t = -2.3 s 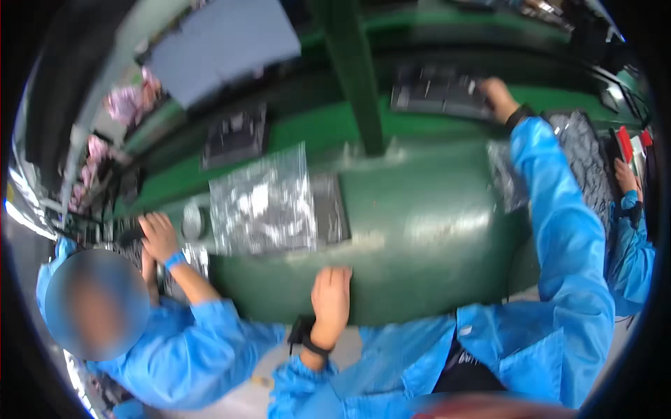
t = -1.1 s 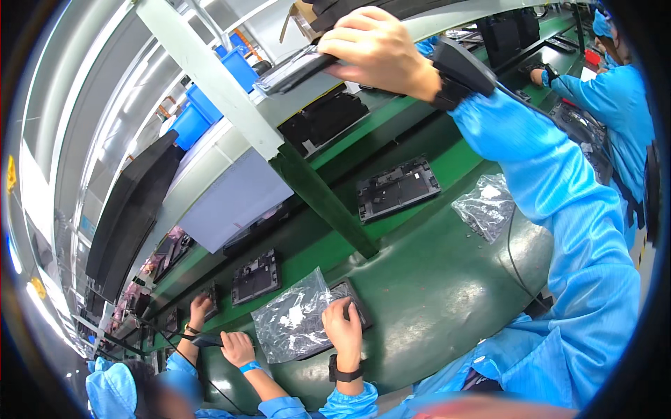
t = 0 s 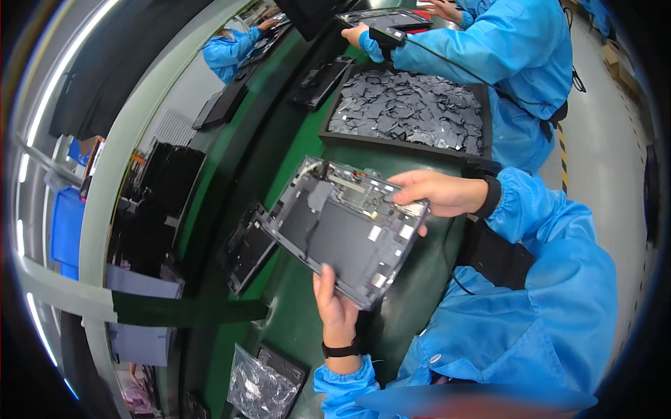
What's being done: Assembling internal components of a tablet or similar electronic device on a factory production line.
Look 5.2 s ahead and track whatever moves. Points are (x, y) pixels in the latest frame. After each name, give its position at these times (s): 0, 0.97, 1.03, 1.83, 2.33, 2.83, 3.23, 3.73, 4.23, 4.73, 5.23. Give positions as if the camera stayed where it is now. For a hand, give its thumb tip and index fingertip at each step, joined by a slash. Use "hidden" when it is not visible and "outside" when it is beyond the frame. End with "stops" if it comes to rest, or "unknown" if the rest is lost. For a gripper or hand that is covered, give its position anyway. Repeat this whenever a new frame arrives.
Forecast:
open tablet chassis with circuit board: (344, 228) (373, 18) (373, 17) (379, 36) outside (410, 5) (415, 42) stops
open tablet chassis with circuit board and loose speaker: (320, 83) (320, 83) (320, 83) (320, 83) (320, 83) (320, 83) (320, 83) (284, 111) (285, 104) (261, 190) (331, 298)
left hand: (322, 264)/(327, 247) (397, 275)/(393, 261) (396, 276)/(392, 262) (380, 287)/(373, 278) (307, 276)/(305, 263) (334, 285)/(309, 270) (337, 283)/(313, 267) unknown
right hand: (395, 199)/(378, 205) (393, 14)/(388, 13) (397, 11)/(390, 11) (417, 3)/(415, 4) outside (319, 69)/(319, 75) (339, 46)/(340, 47) (328, 83)/(337, 74) (319, 91)/(316, 89) (316, 167)/(311, 161) (413, 312)/(402, 315)

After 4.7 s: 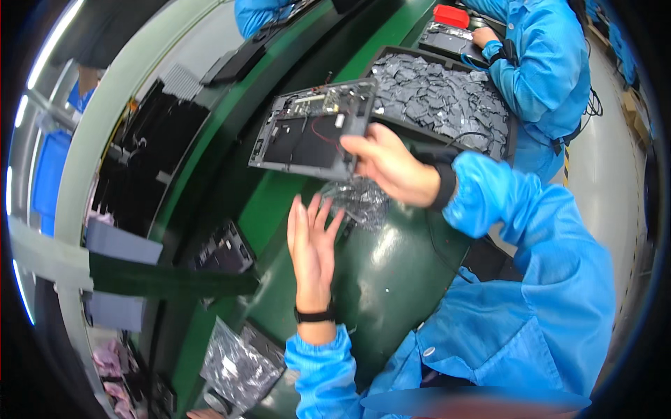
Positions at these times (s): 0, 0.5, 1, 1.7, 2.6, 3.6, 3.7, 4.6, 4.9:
open tablet chassis with circuit board and loose speaker: (312, 128) (328, 291) (353, 313) stops
left hand: (300, 209)/(305, 196) (313, 324)/(302, 307) (348, 352)/(326, 339) (328, 274)/(315, 255) (330, 273)/(315, 253) (273, 356)/(269, 353) (269, 361)/(267, 358) (274, 367)/(270, 365) (264, 356)/(260, 355)
right hand: (345, 137)/(338, 132) (426, 314)/(411, 317) (367, 234)/(365, 230) (370, 239)/(370, 236) (369, 239)/(363, 237) (323, 256)/(324, 250) (323, 255)/(323, 250) (330, 248)/(322, 243) (327, 252)/(323, 248)

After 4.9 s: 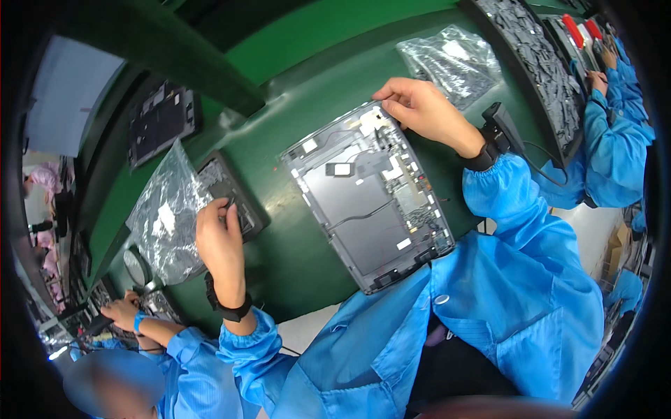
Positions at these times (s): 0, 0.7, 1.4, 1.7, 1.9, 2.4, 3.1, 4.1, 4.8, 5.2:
left hand: (225, 212)/(219, 207) (222, 210)/(217, 210) (255, 200)/(245, 196) (287, 200)/(279, 195) (287, 201)/(279, 195) (286, 206)/(279, 200) (284, 207)/(276, 201) (290, 202)/(281, 196) (290, 197)/(281, 184) (290, 192)/(286, 183)
right hand: (385, 107)/(378, 99) (369, 116)/(370, 112) (524, 4)/outside (556, 40)/(561, 40) (553, 32)/(563, 31) (560, 35)/(562, 31) (563, 35)/(565, 31) (562, 31)/(564, 27) (547, 23)/(547, 17) (519, 21)/(512, 17)

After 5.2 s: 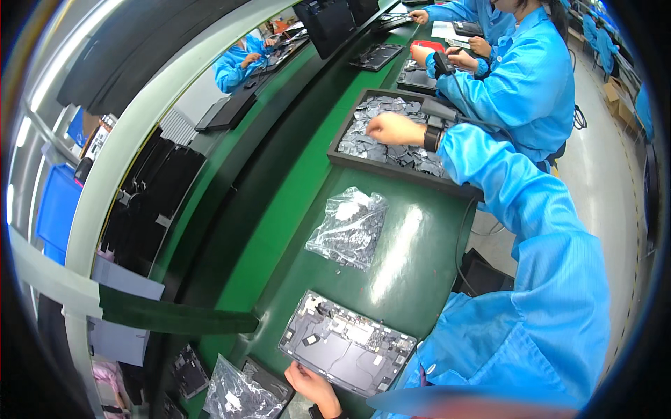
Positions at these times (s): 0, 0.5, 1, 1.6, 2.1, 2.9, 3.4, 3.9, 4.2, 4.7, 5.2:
left hand: (303, 367)/(298, 362) (307, 363)/(302, 359) (308, 363)/(304, 360) (310, 364)/(307, 360) (305, 367)/(303, 362) (298, 345)/(288, 331) (295, 318)/(291, 310) (305, 308)/(303, 304) (306, 309)/(304, 305) (307, 310)/(306, 313) (303, 321)/(298, 317)
right hand: (373, 134)/(369, 133) (369, 162)/(365, 159) (341, 270)/(339, 267) (338, 265)/(339, 261) (334, 279)/(335, 277) (310, 325)/(305, 321) (313, 305)/(310, 300) (317, 295)/(312, 291) (313, 295)/(311, 294) (317, 297)/(318, 293) (332, 319)/(321, 311)

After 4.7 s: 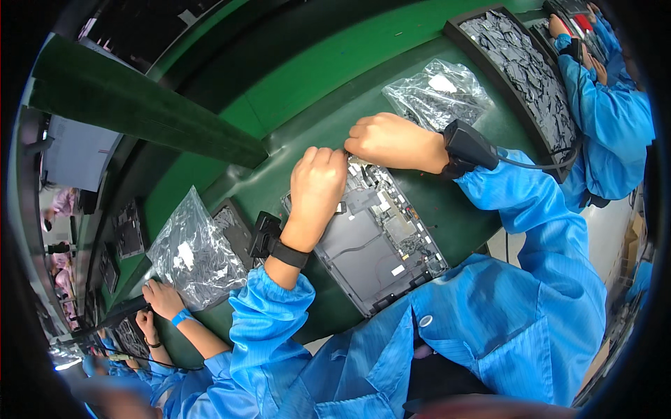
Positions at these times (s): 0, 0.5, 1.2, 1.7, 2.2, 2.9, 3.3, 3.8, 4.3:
open tablet chassis with circuit board and loose speaker: (366, 233) (366, 233) (366, 233) (366, 233) (366, 233) (366, 233) (367, 236) (371, 107) (272, 47)
left hand: (339, 163)/(337, 167) (335, 175)/(331, 168) (349, 179)/(347, 177) (335, 148)/(334, 139) (344, 158)/(345, 149) (316, 228)/(290, 201) (338, 266)/(332, 247) (349, 145)/(344, 134) (275, 59)/(276, 67)
right hand: (362, 153)/(366, 148) (373, 190)/(370, 173) (395, 191)/(384, 182) (380, 180)/(370, 171) (378, 179)/(367, 169) (418, 185)/(403, 154) (420, 228)/(410, 189) (438, 120)/(427, 91) (344, 71)/(344, 65)

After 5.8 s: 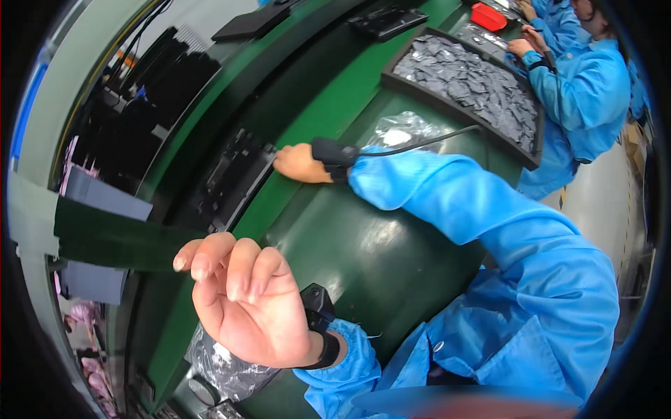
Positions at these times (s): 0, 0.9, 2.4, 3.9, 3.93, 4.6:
right hand: (327, 143)/(322, 137) (374, 292)/(367, 289) (374, 287)/(367, 285) (377, 281)/(376, 280) (376, 281)/(375, 280) (386, 301)/(395, 291)

